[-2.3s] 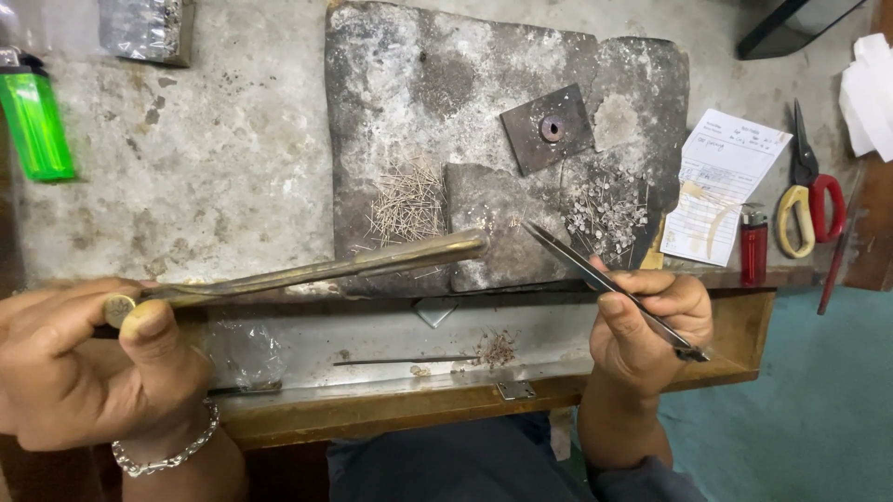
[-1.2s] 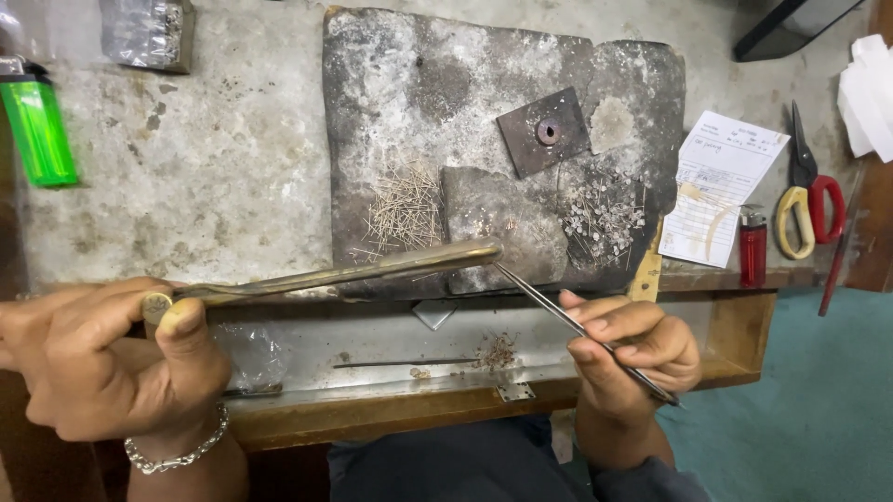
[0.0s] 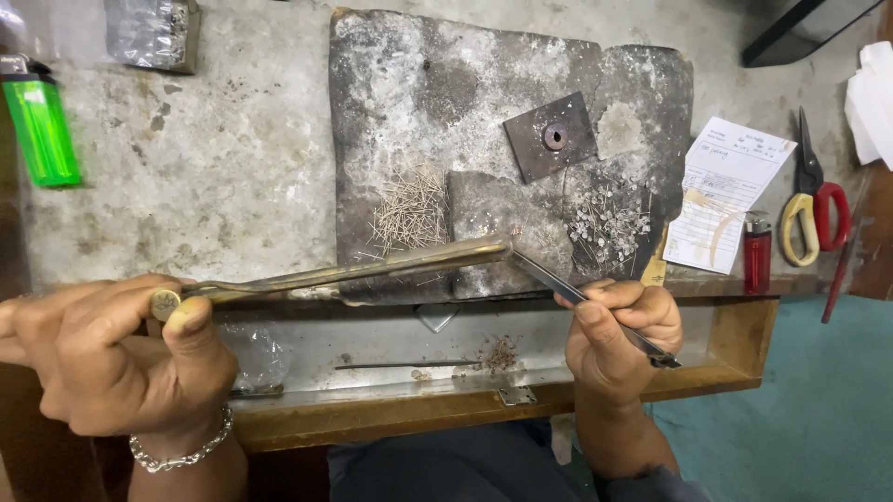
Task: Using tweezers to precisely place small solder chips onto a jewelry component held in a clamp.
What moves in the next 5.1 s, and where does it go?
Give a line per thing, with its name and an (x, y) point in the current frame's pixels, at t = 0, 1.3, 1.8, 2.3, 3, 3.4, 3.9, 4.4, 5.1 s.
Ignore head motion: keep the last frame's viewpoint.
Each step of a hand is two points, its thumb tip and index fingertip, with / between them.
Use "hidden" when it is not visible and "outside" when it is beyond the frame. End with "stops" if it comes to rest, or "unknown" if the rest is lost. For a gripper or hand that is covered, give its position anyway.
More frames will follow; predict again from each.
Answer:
steel tweezers: (594, 308) (594, 307) (593, 307) (594, 309) (611, 308) (612, 304) (617, 328) (613, 331) (590, 311)
left hand: (181, 297)/(160, 299) (176, 295)/(156, 297) (179, 295)/(159, 298) (186, 295)/(160, 297) (162, 305)/(143, 303) (166, 306)/(149, 300) (175, 298)/(155, 303) stops
right hand: (586, 311)/(620, 318) (587, 310)/(618, 313) (585, 311)/(617, 314) (584, 310)/(617, 314) (610, 310)/(648, 321) (608, 304)/(646, 318) (604, 338)/(642, 345) (601, 338)/(639, 351) (578, 310)/(615, 322)

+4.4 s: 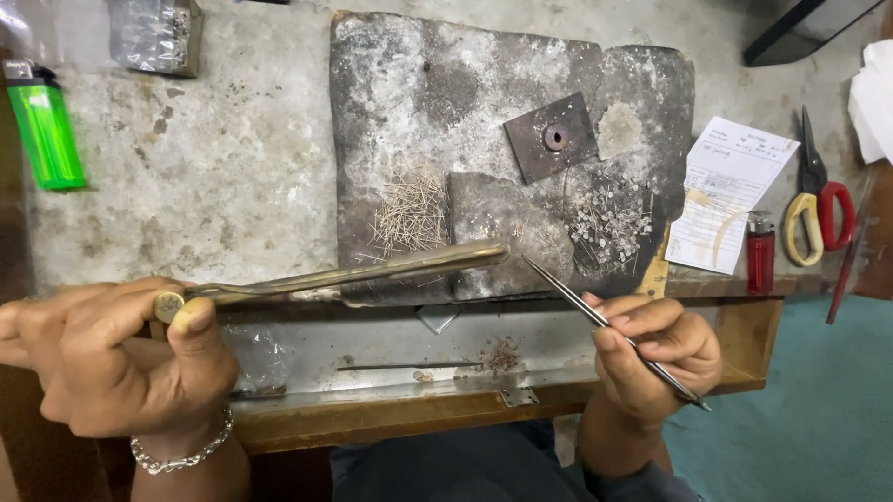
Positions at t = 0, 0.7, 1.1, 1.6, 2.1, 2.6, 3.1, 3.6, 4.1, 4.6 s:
steel tweezers: (615, 332) (592, 311) (593, 313) (593, 312) (593, 312) (592, 312) (588, 308) (610, 306) stops
left hand: (188, 296)/(166, 299) (183, 293)/(163, 299) (186, 290)/(168, 297) (181, 297)/(167, 299) (181, 295)/(168, 300) (183, 293)/(169, 296) (171, 301)/(152, 299) stops
right hand: (603, 339)/(641, 352) (580, 311)/(617, 323) (578, 313)/(611, 322) (580, 312)/(612, 322) (578, 311)/(611, 320) (577, 312)/(612, 321) (584, 314)/(617, 322) (609, 308)/(642, 321) stops

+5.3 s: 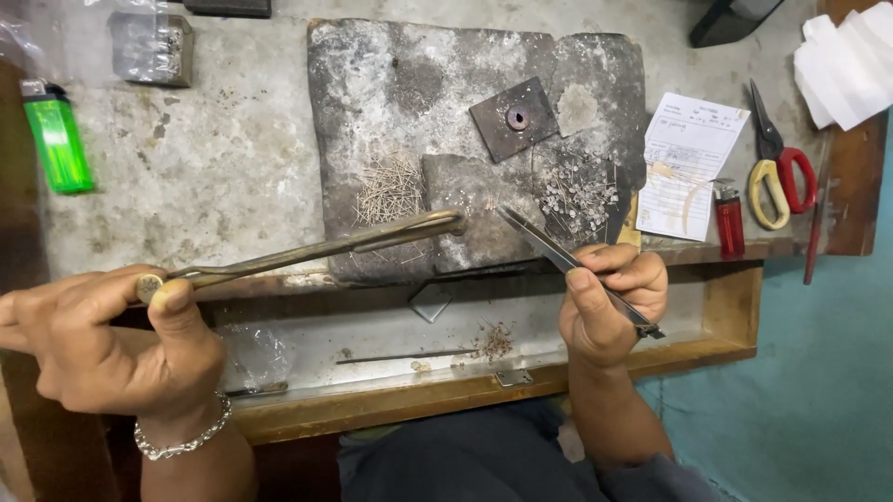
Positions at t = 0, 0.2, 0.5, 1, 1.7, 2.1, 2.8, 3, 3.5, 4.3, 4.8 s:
steel tweezers: (579, 272) (579, 273) (577, 281) (581, 280) (571, 279) (555, 278) (553, 281) (554, 280) stops
left hand: (169, 279)/(149, 283) (176, 285)/(157, 287) (178, 283)/(155, 281) (186, 289)/(165, 285) (182, 284)/(160, 287) (178, 284)/(152, 285) (159, 290)/(139, 290) (157, 288)/(139, 289) (158, 291)/(138, 295) (157, 287)/(141, 294) (147, 276)/(150, 290)
right hand: (579, 275)/(612, 283) (577, 275)/(614, 281) (568, 285)/(604, 289) (572, 279)/(607, 286) (552, 286)/(594, 291) (538, 291)/(579, 292) (543, 297)/(580, 292) (539, 294)/(578, 293) (534, 293)/(573, 290) (550, 301)/(590, 296) (546, 289)/(585, 290)

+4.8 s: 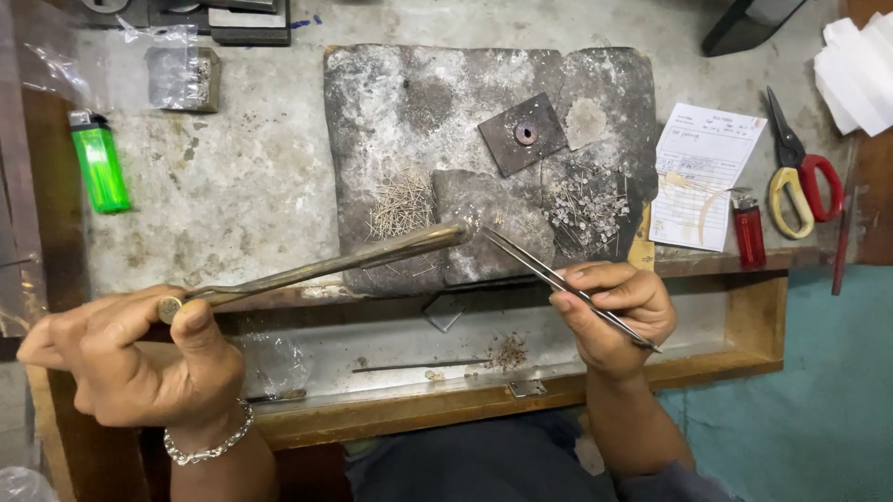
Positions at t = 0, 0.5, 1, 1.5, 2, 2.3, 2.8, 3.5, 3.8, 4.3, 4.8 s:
brass soldering torch: (317, 269) (315, 273) (322, 282) (325, 284) (329, 283) (330, 282) (334, 277) (330, 263) stops
steel tweezers: (571, 291) (565, 292) (568, 315) (606, 312) (594, 311) (599, 316) (586, 319) (581, 289) (579, 290) stops
left hand: (176, 290)/(178, 303) (188, 306)/(169, 308) (192, 308)/(174, 313) (188, 300)/(185, 308) (201, 307)/(181, 312) (188, 300)/(185, 311) (203, 298)/(190, 307) (206, 287)/(191, 296) stops
right hand: (557, 301)/(595, 302) (549, 301)/(586, 302) (551, 322)/(587, 329) (587, 310)/(621, 321) (577, 311)/(612, 324) (582, 316)/(617, 323) (564, 319)/(599, 332) (570, 290)/(609, 297) (566, 289)/(604, 296) stops

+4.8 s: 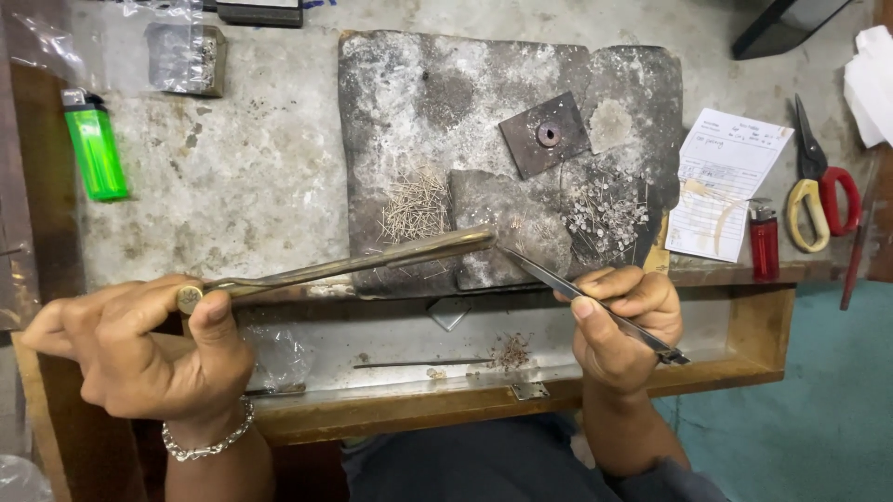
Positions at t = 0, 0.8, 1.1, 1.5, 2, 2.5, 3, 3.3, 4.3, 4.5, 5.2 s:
steel tweezers: (590, 304) (748, 336) (794, 202) (842, 63) (831, 64) (841, 60) (823, 78) (807, 89) (814, 251) (786, 271) (781, 271)
left hand: (215, 289)/(188, 297) (202, 303)/(175, 305) (217, 296)/(188, 294) (207, 290)/(180, 295) (210, 289)/(184, 296) (206, 293)/(179, 301) (211, 290)/(189, 299) (212, 293)/(184, 299) (209, 301)/(186, 302) (206, 308)/(178, 304) (204, 307)/(176, 303)
right hand: (581, 303)/(616, 310) (745, 339)/(788, 348) outside (853, 86)/(842, 73) (856, 81)/(845, 72) (859, 78)/(854, 68) (843, 92)/(805, 72) (835, 97)/(800, 91) (785, 233)/(813, 229) (751, 255)/(788, 242) (764, 275)/(788, 234)

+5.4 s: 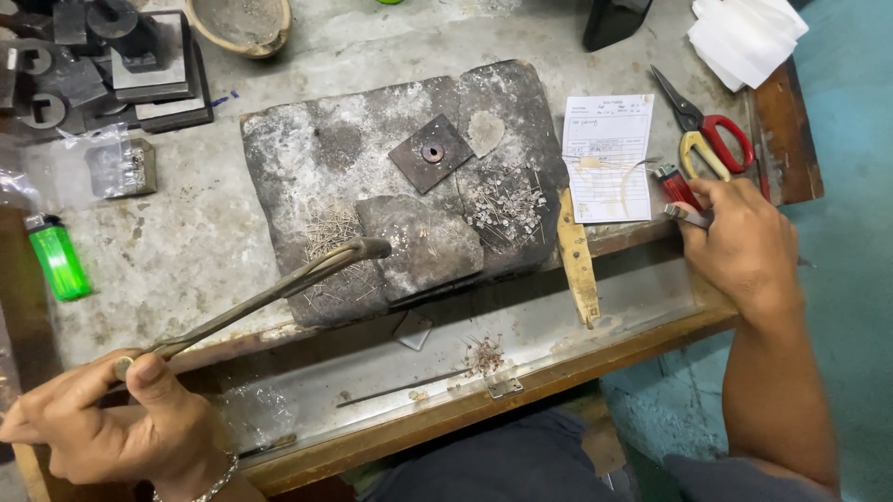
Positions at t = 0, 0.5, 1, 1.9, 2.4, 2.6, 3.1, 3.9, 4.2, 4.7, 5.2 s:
brass soldering torch: (257, 301) (256, 300) (253, 303) (263, 328) (260, 333) (256, 330) (261, 323) (255, 318) (257, 316) stops
steel tweezers: (694, 218) (704, 207) (714, 207) (575, 310) (535, 298) (559, 345) (721, 198) (748, 221) (627, 308) (485, 324) (492, 323)
red lighter: (678, 192) (697, 183) (721, 174) (534, 250) (405, 303) (543, 295) (710, 195) (686, 190) stops
left hand: (143, 357)/(130, 365) (137, 358)/(128, 368) (135, 360)/(118, 369) (131, 383)/(119, 390) (125, 382)/(118, 388) (119, 380)/(117, 388) (136, 367)/(131, 376) (131, 366)/(128, 375) (137, 363)/(126, 374) (141, 363)/(124, 372) (146, 356)/(128, 366)
right hand: (695, 223)/(696, 181) (710, 219)/(711, 174) (708, 207)/(745, 149) (477, 336)/(452, 306) (435, 323)/(407, 305) (530, 281)/(550, 255) (709, 188)/(730, 173) (858, 239)/(781, 195) (596, 305)/(627, 312) (452, 318)/(491, 326) (475, 326)/(511, 331)

